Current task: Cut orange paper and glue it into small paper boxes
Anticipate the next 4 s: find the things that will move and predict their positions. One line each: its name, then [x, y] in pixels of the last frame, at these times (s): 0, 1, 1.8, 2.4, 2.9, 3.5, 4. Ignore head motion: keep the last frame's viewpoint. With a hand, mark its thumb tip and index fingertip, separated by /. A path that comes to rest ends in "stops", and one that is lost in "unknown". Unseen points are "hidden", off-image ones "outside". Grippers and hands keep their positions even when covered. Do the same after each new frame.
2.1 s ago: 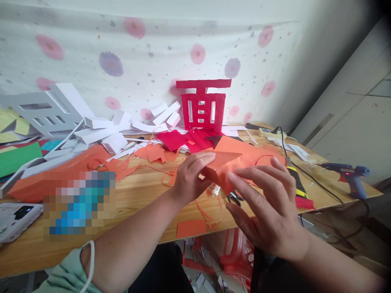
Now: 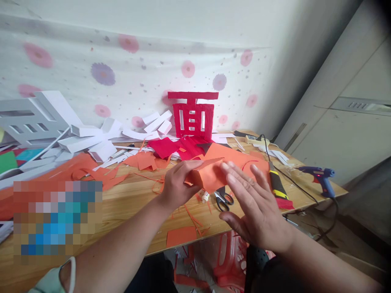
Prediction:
orange paper-covered box: [210, 174] [211, 174] [211, 176] [189, 205] [194, 290] outside [197, 288]
left hand: [203, 179]/[202, 164] [202, 180]/[203, 166] [203, 183]/[205, 168] [188, 187]/[185, 173] [195, 253]/[200, 220] [208, 265]/[214, 234] [200, 248]/[201, 218]
right hand: [220, 215]/[225, 176] [227, 213]/[231, 197] [222, 199]/[218, 187] [232, 190]/[241, 205] [220, 236]/[216, 191] [228, 207]/[229, 214] [220, 206]/[221, 174]

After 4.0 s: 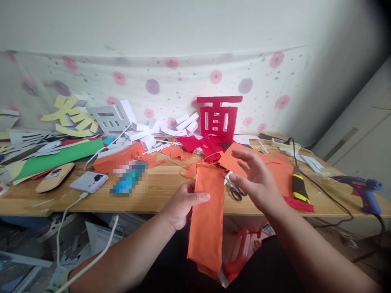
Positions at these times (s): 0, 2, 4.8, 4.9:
orange paper-covered box: [207, 218] hidden [195, 176] [196, 177]
black-handled scissors: [234, 189] [219, 156] hidden [234, 167]
right hand: [227, 175]/[230, 156] [221, 160]/[214, 152] unknown

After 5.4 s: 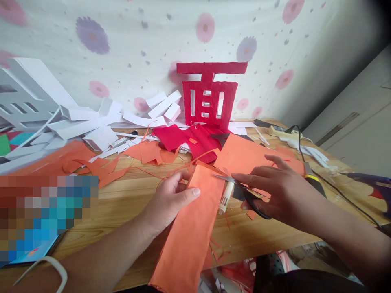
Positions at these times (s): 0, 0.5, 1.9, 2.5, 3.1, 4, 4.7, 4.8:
orange paper-covered box: [189, 228] [187, 227] [189, 231] [191, 234] [191, 235] [199, 213] [189, 210] [188, 206]
black-handled scissors: [243, 191] [240, 186] [235, 186] [235, 186] [234, 187] [221, 186] [245, 167] [248, 175]
left hand: [201, 188]/[196, 184] [200, 188]/[196, 182] [204, 196]/[200, 188] [206, 201]/[203, 191] [208, 204]/[206, 193] [184, 181]/[189, 170] [198, 196]/[203, 171] [200, 198]/[200, 168]
right hand: [249, 194]/[232, 180] [248, 186]/[234, 177] [246, 185]/[232, 179] [248, 187]/[231, 181] [245, 187]/[229, 181] [206, 196]/[200, 179] [231, 171]/[233, 154] [238, 177]/[237, 157]

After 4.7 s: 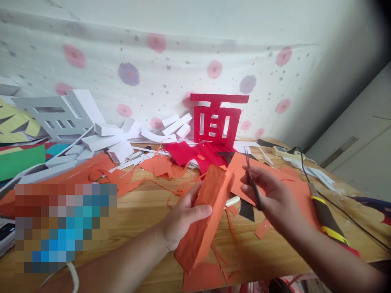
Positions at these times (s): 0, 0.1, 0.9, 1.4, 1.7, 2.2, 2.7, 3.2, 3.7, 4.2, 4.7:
orange paper-covered box: [204, 218] [203, 215] [207, 214] [207, 214] [207, 213] [212, 208] [213, 209] [215, 201] [211, 187] [211, 187] [204, 180]
black-handled scissors: [252, 183] [255, 190] [250, 190] [252, 190] [253, 191] [255, 200] [256, 201] [276, 185] [252, 199] [250, 193] [226, 187]
left hand: [213, 206]/[215, 185] [214, 207]/[212, 182] [218, 212]/[211, 181] [220, 215]/[212, 182] [219, 214]/[211, 182] [223, 221]/[214, 183] [223, 223]/[216, 185] [220, 220]/[213, 181] [195, 193]/[203, 171] [206, 201]/[199, 168] [210, 202]/[194, 165]
right hand: [239, 186]/[240, 171] [246, 192]/[245, 174] [260, 196]/[249, 181] [265, 195]/[252, 184] [264, 196]/[250, 185] [263, 204]/[249, 190] [263, 204]/[250, 193] [265, 191]/[259, 176] [250, 205]/[244, 193] [238, 198]/[235, 178] [208, 192]/[215, 177]

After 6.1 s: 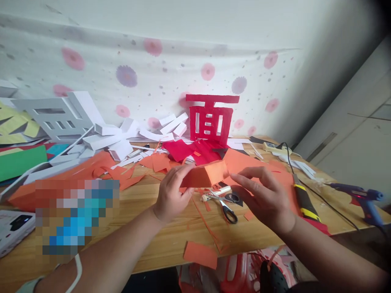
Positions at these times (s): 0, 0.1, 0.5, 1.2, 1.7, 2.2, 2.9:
orange paper-covered box: [205, 175] [205, 176] [207, 178] [204, 177] [203, 183] [195, 177] [181, 205]
left hand: [192, 182]/[194, 166] [198, 187]/[195, 168] [204, 192]/[197, 170] [189, 182]/[196, 170] [196, 186]/[203, 182] [196, 193]/[204, 197] [186, 240]/[180, 203]
right hand: [237, 185]/[229, 176] [235, 183]/[230, 175] [232, 181]/[224, 172] [230, 177]/[224, 162] [222, 194]/[218, 190] [225, 184]/[219, 163] [202, 239]/[209, 187]

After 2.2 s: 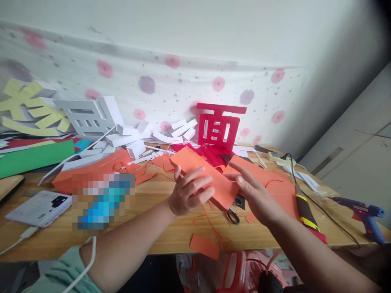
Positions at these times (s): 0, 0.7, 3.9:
orange paper-covered box: [205, 176] [194, 193] [90, 165]
left hand: [204, 190]/[212, 193] [199, 222]/[193, 195] [70, 189]/[46, 161]
right hand: [231, 183]/[226, 167] [212, 222]/[217, 186] unknown

